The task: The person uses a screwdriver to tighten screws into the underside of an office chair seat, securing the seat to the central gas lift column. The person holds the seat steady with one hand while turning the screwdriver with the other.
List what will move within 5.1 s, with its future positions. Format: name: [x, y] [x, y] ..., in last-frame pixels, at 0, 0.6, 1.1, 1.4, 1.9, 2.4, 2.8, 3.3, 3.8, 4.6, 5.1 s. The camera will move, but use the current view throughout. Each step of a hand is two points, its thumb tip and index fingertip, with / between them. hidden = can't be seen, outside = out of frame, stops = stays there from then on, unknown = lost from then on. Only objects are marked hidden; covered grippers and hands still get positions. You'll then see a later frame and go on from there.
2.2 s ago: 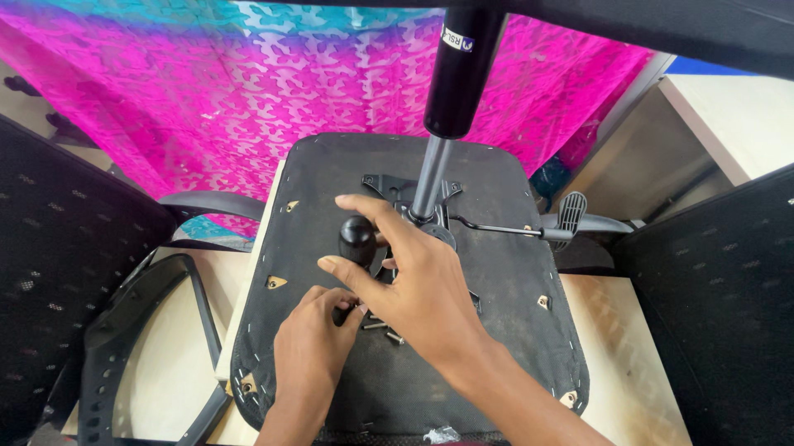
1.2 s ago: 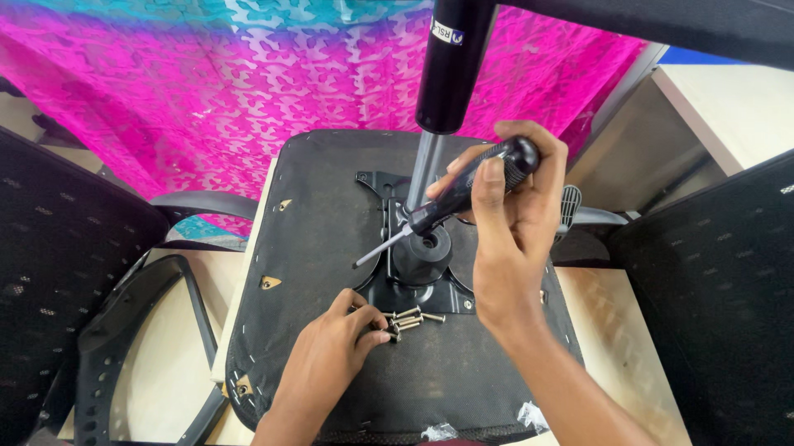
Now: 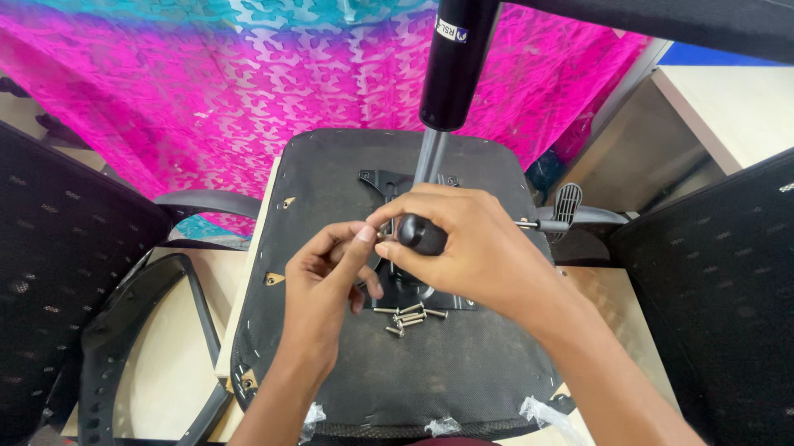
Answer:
black-handled screwdriver: [419, 235] [445, 206] [504, 150] [538, 177] [522, 176] [519, 180] [523, 144] [519, 121] [519, 130] [519, 136] [520, 149]
silver screw: [378, 234] [410, 205] [479, 166] [455, 173] [447, 179] [440, 181] [451, 173] stops
left hand: [364, 234]/[373, 235] [389, 216]/[411, 209] [391, 227]/[380, 217] [385, 253]/[377, 244] [387, 258]/[379, 253] stops
right hand: [383, 250]/[374, 221] [408, 215]/[415, 202] [488, 166]/[490, 158] [463, 172]/[464, 164] [455, 176]/[456, 160] [442, 181]/[450, 166] [506, 82]/[512, 75] [537, 79]/[562, 70] [538, 90]/[563, 84] [545, 95]/[570, 90] [548, 112]/[573, 109]

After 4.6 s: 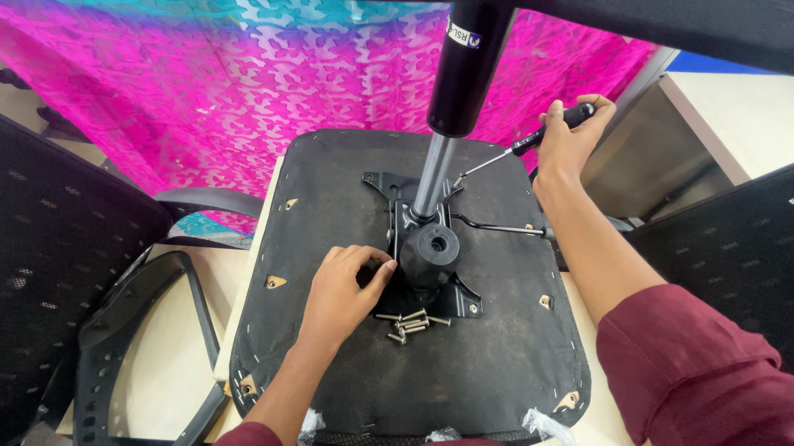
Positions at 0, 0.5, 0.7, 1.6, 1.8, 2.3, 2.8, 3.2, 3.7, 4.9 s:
black-handled screwdriver: [527, 144] [528, 156] [523, 161] [529, 150] [529, 157] [536, 158] [526, 145] [502, 130] stops
left hand: [393, 267]/[384, 265] [393, 267]/[386, 265] [392, 267]/[385, 265] [394, 267]/[385, 265] [393, 267]/[386, 265] [391, 267]/[384, 264] [391, 267]/[385, 265] [391, 267]/[385, 265] [391, 267]/[384, 264] [458, 278]/[421, 211]
right hand: [555, 103]/[580, 98] [557, 119]/[582, 117] [554, 125]/[578, 123] [561, 112]/[585, 107] [563, 123]/[587, 126] [577, 123]/[600, 126] [563, 102]/[574, 99] [521, 79]/[527, 66] [513, 80]/[520, 53] [523, 74]/[540, 40]

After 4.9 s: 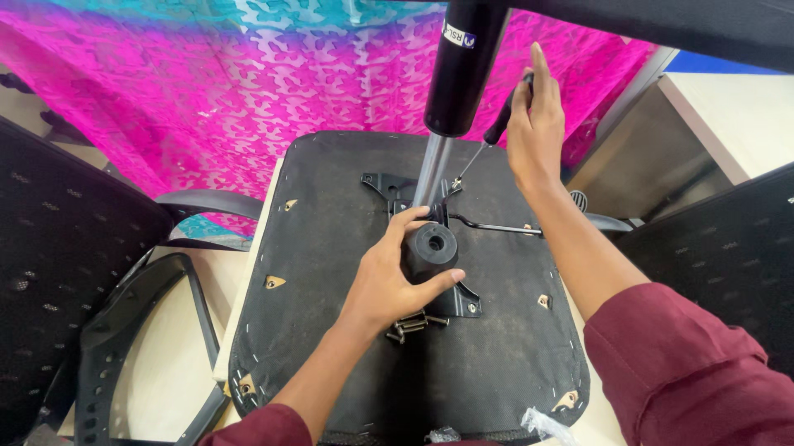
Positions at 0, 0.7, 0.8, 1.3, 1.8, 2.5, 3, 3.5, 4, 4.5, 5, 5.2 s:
left hand: [457, 275]/[421, 209] [464, 266]/[433, 231] [464, 265]/[433, 231] [463, 267]/[435, 229] [460, 281]/[431, 225] [456, 279]/[429, 236] stops
right hand: [521, 73]/[538, 39] [511, 84]/[522, 45] [500, 88]/[510, 71] [521, 85]/[534, 50] [511, 85]/[522, 52] [500, 89]/[510, 67] [526, 83]/[542, 42] [500, 103]/[520, 69] [505, 85]/[513, 53] [510, 87]/[523, 78] [519, 83]/[531, 48] [506, 91]/[522, 73]

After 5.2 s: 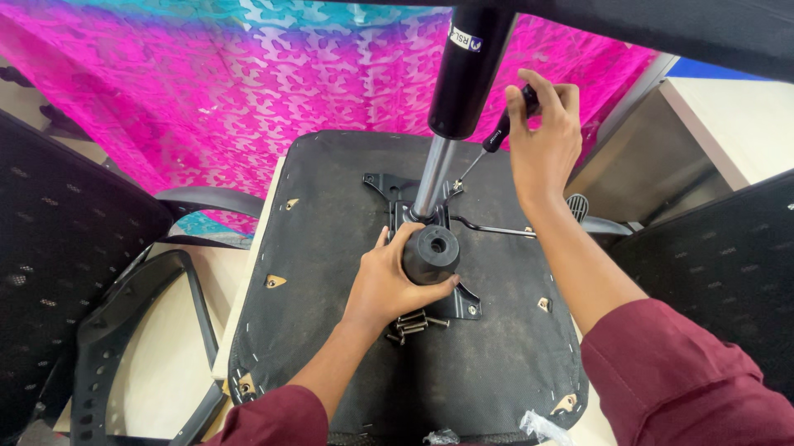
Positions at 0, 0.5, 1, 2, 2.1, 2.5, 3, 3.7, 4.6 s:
right hand: [509, 94]/[525, 76] [515, 90]/[528, 65] [529, 100]/[543, 67] [522, 90]/[535, 55] [510, 96]/[525, 80] [521, 89]/[531, 72] [508, 93]/[522, 65] [511, 103]/[526, 81] [515, 97]/[533, 59]

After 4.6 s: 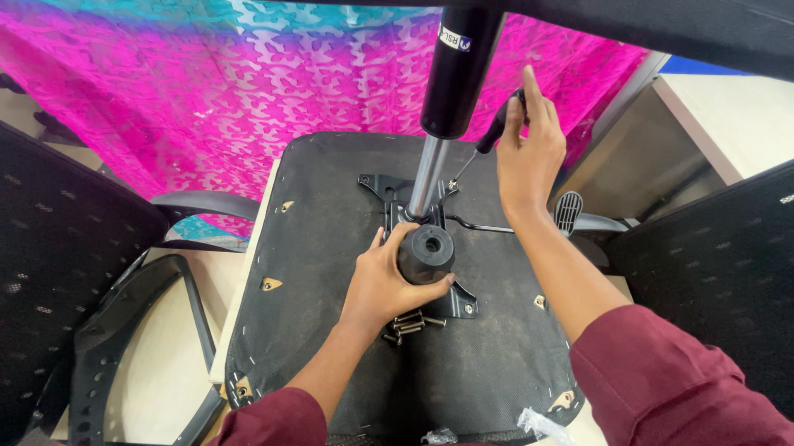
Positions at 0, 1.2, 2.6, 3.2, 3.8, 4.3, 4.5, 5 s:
right hand: [510, 97]/[527, 60] [512, 94]/[527, 60] [501, 97]/[517, 83] [510, 90]/[520, 62] [510, 84]/[524, 48] [506, 95]/[516, 79] [507, 89]/[519, 64] [512, 92]/[521, 60]

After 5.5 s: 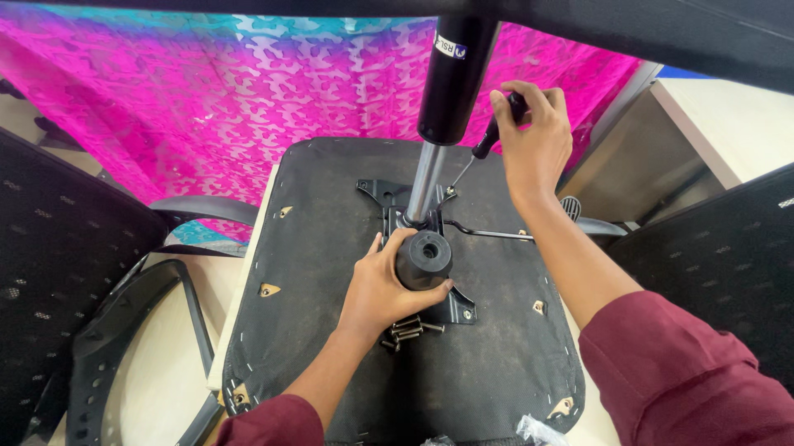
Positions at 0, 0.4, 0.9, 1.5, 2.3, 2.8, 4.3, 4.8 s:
right hand: [499, 102]/[512, 90] [500, 94]/[513, 71] [495, 89]/[504, 69] [500, 94]/[506, 67] [496, 99]/[509, 73] [503, 94]/[509, 67] [501, 91]/[512, 56] [487, 104]/[498, 85]

